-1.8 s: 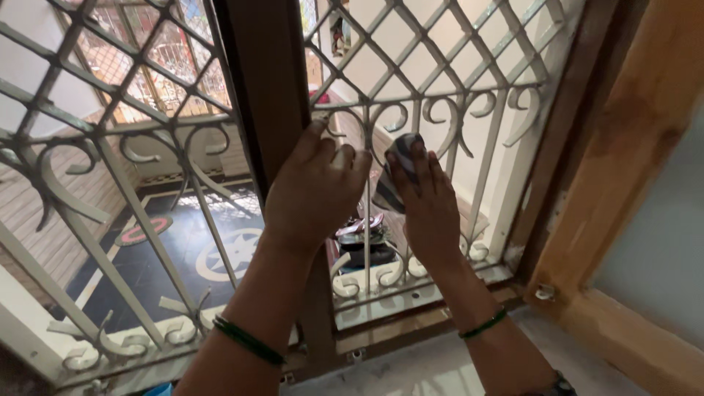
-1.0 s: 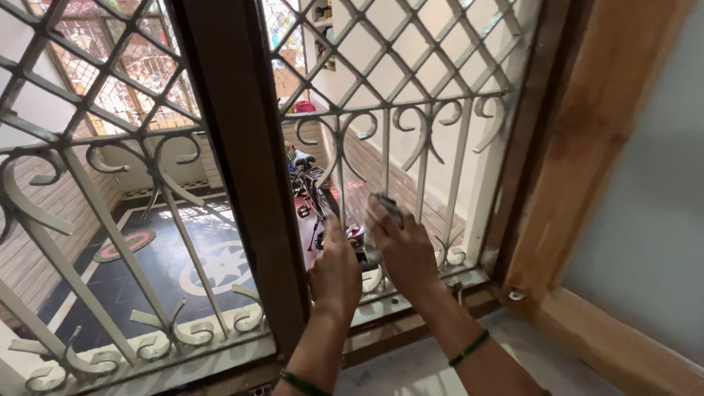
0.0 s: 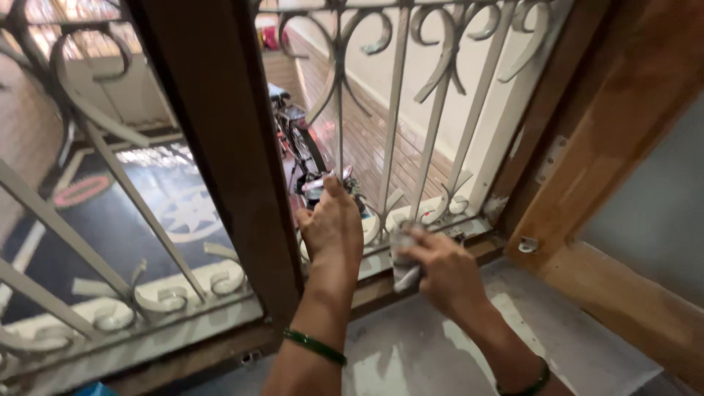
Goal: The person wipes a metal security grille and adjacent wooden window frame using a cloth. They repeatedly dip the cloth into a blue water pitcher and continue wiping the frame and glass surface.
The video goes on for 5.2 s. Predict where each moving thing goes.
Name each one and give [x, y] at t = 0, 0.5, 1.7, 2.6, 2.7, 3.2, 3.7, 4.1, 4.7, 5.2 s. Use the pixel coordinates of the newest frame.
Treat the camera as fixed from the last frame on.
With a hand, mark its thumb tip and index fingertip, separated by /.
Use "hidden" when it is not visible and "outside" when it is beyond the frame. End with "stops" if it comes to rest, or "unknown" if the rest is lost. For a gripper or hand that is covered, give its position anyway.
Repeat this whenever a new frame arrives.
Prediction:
grey and black striped cloth: [405, 255] [368, 286] [400, 240] [404, 235] [417, 247] [411, 243] [461, 210] [433, 234] [426, 244] [380, 269]
left hand: [340, 188]/[334, 188] [335, 179]/[345, 200] [392, 256]/[378, 228] [389, 262]/[378, 228] [391, 258]/[379, 228] [389, 260]/[380, 229] [390, 258]/[381, 226] [393, 260]/[383, 229] [349, 316]/[339, 274] [348, 323]/[336, 283]
right hand: [421, 267]/[396, 243] [392, 290]/[368, 277] [411, 252]/[397, 227] [415, 252]/[392, 232] [434, 248]/[411, 233] [420, 252]/[406, 251] [463, 231]/[444, 213] [416, 268]/[408, 236] [405, 261]/[405, 226] [391, 293]/[367, 259]

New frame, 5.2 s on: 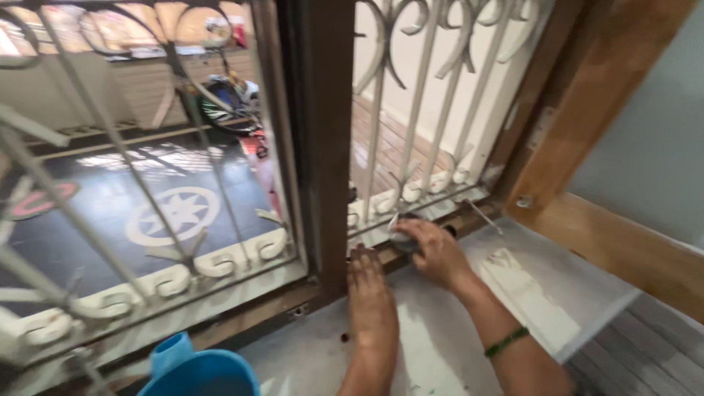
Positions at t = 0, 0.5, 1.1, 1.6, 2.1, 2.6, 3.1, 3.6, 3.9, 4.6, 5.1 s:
grey and black striped cloth: [409, 233] [452, 222] [477, 192] [471, 222] [584, 188] outside [691, 242] [647, 219] [644, 216] [643, 222] [621, 207]
left hand: [381, 285]/[368, 251] [397, 289]/[378, 246] [454, 234]/[440, 201] [439, 237]/[436, 206] [456, 235]/[438, 199] [468, 241]/[450, 198] [603, 275]/[607, 220] [581, 259]/[582, 209] [587, 264]/[588, 210] [568, 256]/[575, 212] [581, 256]/[588, 211]
right hand: [420, 253]/[397, 226] [457, 237]/[444, 216] [474, 205]/[482, 175] [485, 228]/[482, 197] [582, 210]/[581, 178] outside [691, 263]/[693, 232] [604, 213]/[610, 196] [640, 237]/[637, 210] [636, 234]/[638, 213] [608, 224]/[610, 198]

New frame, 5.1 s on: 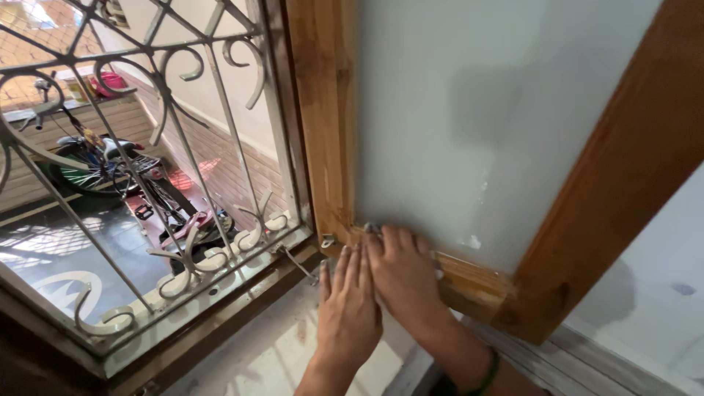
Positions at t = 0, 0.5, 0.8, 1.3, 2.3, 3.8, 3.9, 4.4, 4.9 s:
grey and black striped cloth: [385, 236] [450, 258] [372, 235] [185, 389] outside outside outside outside outside
left hand: [364, 296]/[359, 247] [357, 311]/[352, 258] [330, 321]/[322, 264] outside outside outside outside outside outside
right hand: [377, 257]/[374, 229] [451, 276]/[443, 250] [369, 257]/[363, 229] [190, 347]/[185, 299] outside outside outside outside outside

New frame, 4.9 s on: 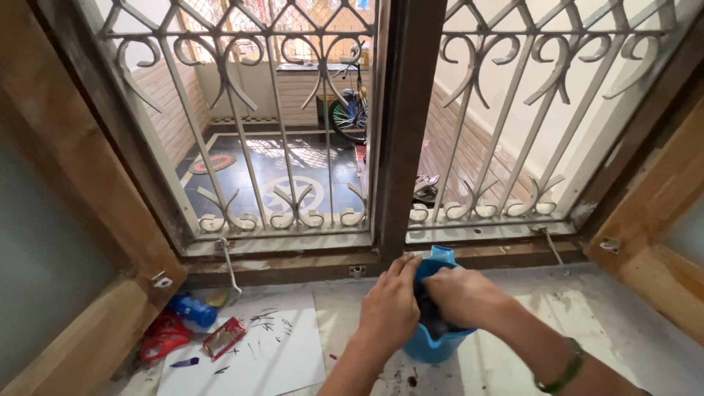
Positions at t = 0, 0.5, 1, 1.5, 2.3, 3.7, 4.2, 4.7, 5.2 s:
grey and black striped cloth: [433, 308] [446, 298] [433, 306] [437, 308] [457, 268] [440, 252] [436, 279] [426, 296] [433, 275]
blue plastic pitcher: [438, 314] [442, 316] [436, 317] [435, 313] [438, 332] stops
left hand: [405, 290]/[416, 256] [402, 294]/[414, 258] [404, 296]/[413, 261] [401, 295]/[413, 259] [474, 300]/[424, 224] [438, 255]/[419, 219] [458, 264]/[450, 249] [435, 259]/[432, 251] [425, 237]/[411, 232]
right hand: [441, 305]/[436, 296] [464, 273]/[447, 257] [440, 314]/[428, 300] [450, 306]/[427, 296] [468, 254]/[459, 238] [435, 298]/[430, 251] [426, 319]/[417, 281] [429, 305]/[434, 286] [427, 308]/[433, 242]

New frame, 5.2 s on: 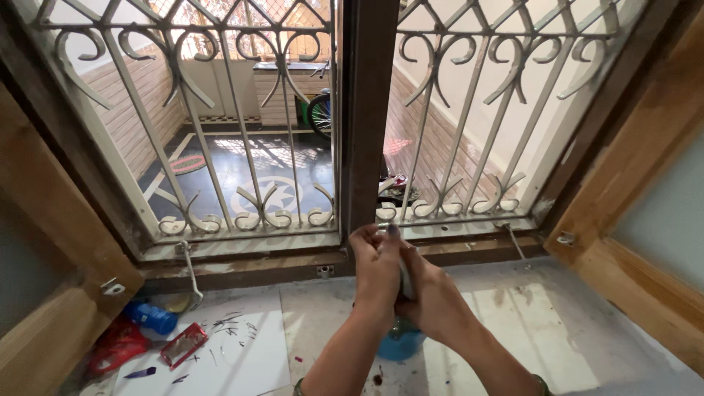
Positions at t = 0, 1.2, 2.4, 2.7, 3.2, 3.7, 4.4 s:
grey and black striped cloth: [400, 270] [397, 303] [421, 262] [410, 266] [398, 268] [428, 242] [572, 303]
left hand: [393, 232]/[380, 227] [403, 262]/[394, 266] [432, 219]/[422, 210] [416, 230]/[409, 221] [399, 230]/[391, 223] [445, 235]/[421, 209] [536, 282]/[546, 260]
right hand: [395, 302]/[401, 236] [391, 308]/[401, 293] [406, 272]/[409, 265] [400, 282]/[393, 275] [392, 282]/[390, 262] [443, 261]/[441, 234] [608, 313]/[606, 300]

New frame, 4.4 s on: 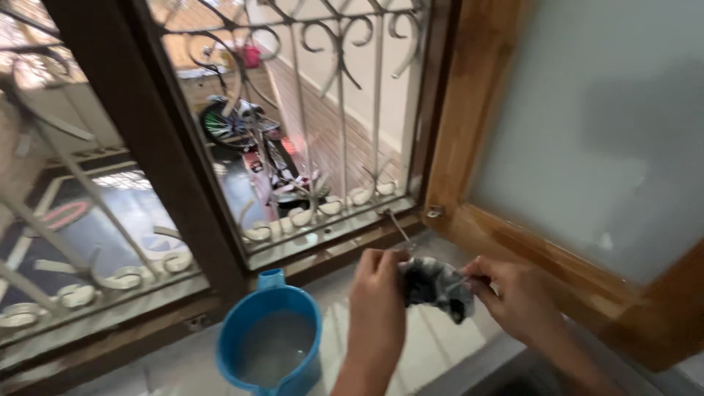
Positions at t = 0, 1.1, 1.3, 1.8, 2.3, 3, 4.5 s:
grey and black striped cloth: [437, 286] [478, 222] [622, 211] [587, 237] [610, 238] [627, 275] outside
left hand: [396, 278]/[400, 253] [467, 252]/[475, 244] [553, 257]/[558, 238] [532, 276]/[544, 248] [537, 267]/[541, 245] [543, 266]/[548, 242] [573, 260]/[588, 208]
right hand: [473, 282]/[470, 270] [502, 276]/[509, 237] [605, 245]/[624, 210] [610, 287]/[597, 257] [618, 263]/[599, 230] [627, 308]/[621, 281] outside

